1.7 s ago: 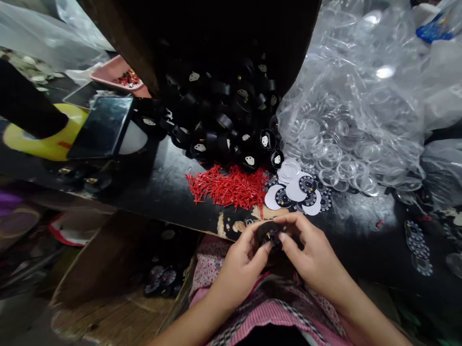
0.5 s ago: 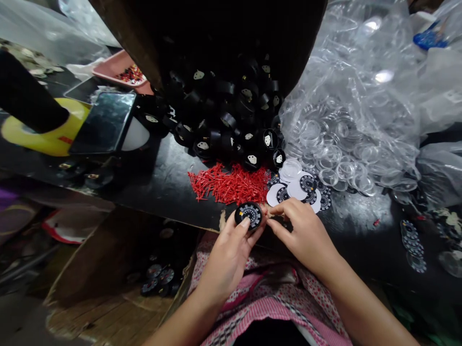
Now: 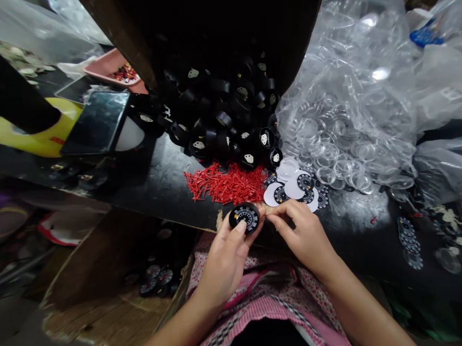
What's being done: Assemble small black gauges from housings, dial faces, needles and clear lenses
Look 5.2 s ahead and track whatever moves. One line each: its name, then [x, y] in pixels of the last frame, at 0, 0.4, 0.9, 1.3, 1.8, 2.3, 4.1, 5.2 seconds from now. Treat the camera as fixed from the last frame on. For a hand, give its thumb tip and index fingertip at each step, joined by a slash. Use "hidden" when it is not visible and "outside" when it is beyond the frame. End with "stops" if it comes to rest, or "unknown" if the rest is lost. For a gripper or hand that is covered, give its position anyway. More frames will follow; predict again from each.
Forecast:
black gauge housing: [245, 219] [256, 216] [256, 218] [254, 223] [259, 216] [259, 214] hidden hidden
black gauge housing: [263, 137] [263, 137] [263, 137] [263, 137] [263, 137] [263, 137] [267, 136] [243, 213]
black printed dial face: [245, 219] [257, 214] [259, 217] [259, 216] [260, 215] [260, 215] hidden hidden
left hand: [246, 216]/[253, 207] [253, 216]/[251, 200] [261, 223]/[259, 211] [258, 228]/[258, 212] [257, 223]/[257, 206] [253, 216]/[256, 203] [160, 245]/[157, 227] [228, 206]/[244, 196]
right hand: [271, 216]/[273, 220] [267, 220]/[266, 227] [268, 223]/[268, 231] [265, 227]/[271, 241] [265, 218]/[264, 221] [309, 185]/[310, 176] [263, 139]/[269, 121] [273, 220]/[263, 209]

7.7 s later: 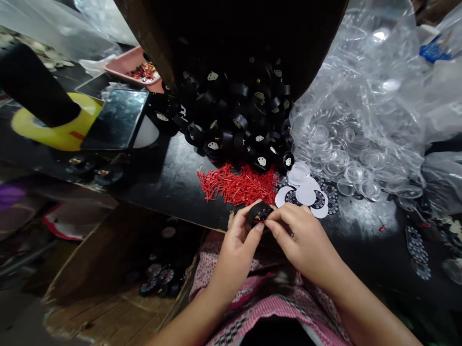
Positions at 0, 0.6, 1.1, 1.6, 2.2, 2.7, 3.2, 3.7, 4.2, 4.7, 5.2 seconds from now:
black gauge housing: [259, 215] [260, 225] [265, 216] [259, 210] [268, 216] [270, 228] hidden hidden hidden hidden hidden
black gauge housing: [288, 161] [288, 161] [288, 161] [288, 161] [288, 161] [288, 161] [288, 161] [289, 161] [269, 231] [260, 219] [257, 220]
black printed dial face: hidden hidden hidden hidden hidden hidden hidden hidden hidden [313, 196] [286, 219]
red gauge needle: [263, 221] hidden hidden [260, 211] hidden hidden hidden hidden hidden hidden hidden
clear round lens: hidden hidden hidden [303, 176] [269, 214] [270, 227] hidden hidden hidden hidden hidden
left hand: [263, 220]/[261, 206] [262, 231]/[263, 213] [264, 221]/[262, 204] [256, 213]/[257, 199] [264, 210]/[271, 200] [277, 231]/[277, 210] [175, 248]/[170, 224] [264, 237]/[273, 224] [260, 221]/[270, 214] [249, 211]/[262, 211] [245, 212]/[258, 206]
right hand: [270, 222]/[270, 229] [272, 227]/[281, 244] [273, 219]/[270, 223] [293, 184]/[295, 176] [281, 214]/[268, 198] [272, 203]/[273, 223] [295, 166]/[287, 150] [280, 165]/[293, 148] [287, 226]/[287, 195] [322, 191]/[320, 196] [287, 216]/[279, 201]

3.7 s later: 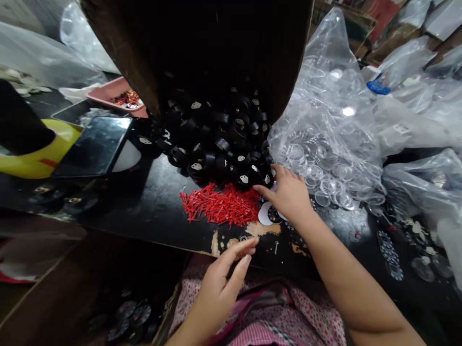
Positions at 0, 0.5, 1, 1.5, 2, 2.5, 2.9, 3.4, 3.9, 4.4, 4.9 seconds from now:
black gauge housing: [268, 179] [251, 250] [243, 238] [239, 240] [246, 237] [246, 251] [208, 246] [224, 222] [227, 235] [238, 232] [235, 240]
black printed dial face: hidden hidden [292, 210] [266, 236] [250, 239] [251, 252] [240, 238] [226, 222] [229, 235] [242, 230] hidden
red gauge needle: hidden hidden hidden hidden hidden hidden hidden [249, 216] [247, 231] [241, 237] hidden
left hand: [247, 256]/[256, 242] [242, 241]/[253, 231] [230, 231]/[245, 230] [226, 233]/[240, 225] [243, 242]/[246, 224] [248, 254]/[250, 235] [214, 254]/[212, 229] [222, 223]/[227, 214] [228, 235]/[233, 224] [241, 236]/[240, 220] [240, 245]/[240, 230]
right hand: [260, 183]/[271, 167] [268, 242]/[266, 211] [299, 205]/[298, 210] [267, 233]/[259, 219] [255, 230]/[257, 232] [259, 247]/[252, 237] [257, 229]/[252, 228] [253, 218]/[254, 220] [249, 234]/[251, 235] [248, 238]/[248, 245] [248, 243]/[251, 255]

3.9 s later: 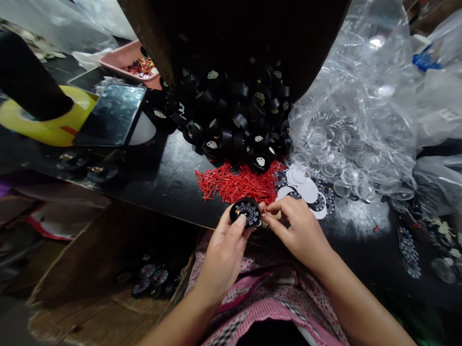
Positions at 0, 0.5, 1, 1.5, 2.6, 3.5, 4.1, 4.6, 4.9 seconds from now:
black gauge housing: [245, 213] [257, 212] [254, 220] [257, 215] [262, 222] hidden hidden hidden hidden
black gauge housing: [260, 162] [260, 162] [260, 162] [260, 162] [260, 162] [262, 161] [248, 220] [254, 222] [253, 212]
black printed dial face: [246, 213] [259, 210] hidden hidden [263, 222] hidden hidden hidden hidden
black printed dial face: hidden hidden hidden hidden hidden hidden [297, 200] [298, 201] [284, 211]
left hand: [246, 213]/[250, 204] [258, 216]/[257, 200] [258, 225]/[258, 210] [257, 220]/[257, 203] [268, 218]/[269, 202] [164, 246]/[152, 224] [243, 210]/[251, 204] [243, 212]/[257, 209] [242, 206]/[256, 202]
right hand: [266, 215]/[268, 217] [266, 218]/[266, 226] [266, 224]/[269, 235] [265, 217]/[262, 221] [269, 210]/[259, 206] [253, 167]/[265, 152] [258, 228]/[251, 200] [299, 200]/[300, 195] [286, 208]/[281, 201]

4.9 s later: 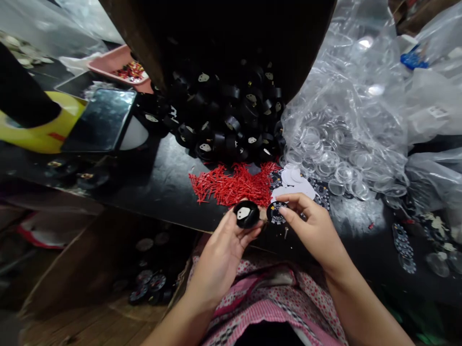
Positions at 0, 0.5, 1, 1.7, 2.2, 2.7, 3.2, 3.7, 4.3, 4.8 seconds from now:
black gauge housing: [246, 214] [255, 221] [239, 229] [227, 221] [240, 218] [240, 224] [243, 218] [256, 217] [256, 213] [239, 220]
black printed dial face: [276, 212] [260, 223] [241, 230] [228, 221] [242, 216] [247, 216] [252, 216] [257, 216] [257, 213] [239, 220]
red gauge needle: hidden hidden hidden hidden [246, 223] [249, 221] [253, 219] [256, 217] [256, 212] [239, 221]
clear round lens: hidden hidden hidden hidden hidden hidden hidden hidden [296, 188] [278, 207]
left hand: [235, 208]/[250, 204] [252, 225]/[256, 209] [242, 234]/[243, 218] [228, 220]/[233, 210] [246, 220]/[245, 204] [246, 230]/[246, 213] [248, 225]/[248, 204] [250, 215]/[254, 203] [249, 207]/[259, 205] [228, 215]/[242, 210]
right hand: [280, 209]/[274, 201] [265, 213]/[270, 214] [269, 226]/[263, 226] [251, 219]/[255, 218] [253, 222]/[252, 228] [253, 228]/[259, 240] [255, 223]/[252, 221] [270, 202]/[269, 205] [291, 188]/[288, 182] [278, 210]/[277, 203]

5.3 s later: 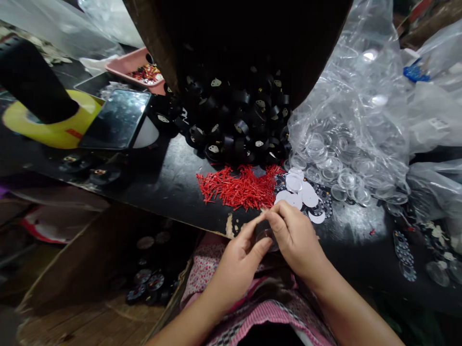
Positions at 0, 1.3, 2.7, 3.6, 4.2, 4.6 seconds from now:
black gauge housing: hidden hidden [239, 166] [271, 230] [258, 216] [267, 220]
pile of red needles: [240, 187] [253, 178] [258, 182] stops
pile of black and white dial faces: [300, 195] [305, 188] [313, 189] [309, 192] stops
left hand: [269, 234]/[269, 212] [269, 192]/[269, 173] [249, 177]/[239, 148] [270, 236]/[268, 218] [248, 207]/[259, 199] [264, 221]/[268, 205]
right hand: [268, 211]/[267, 222] [296, 198]/[295, 187] [314, 199]/[306, 189] [310, 201]/[315, 189] [279, 221]/[275, 209] [277, 216]/[279, 219]

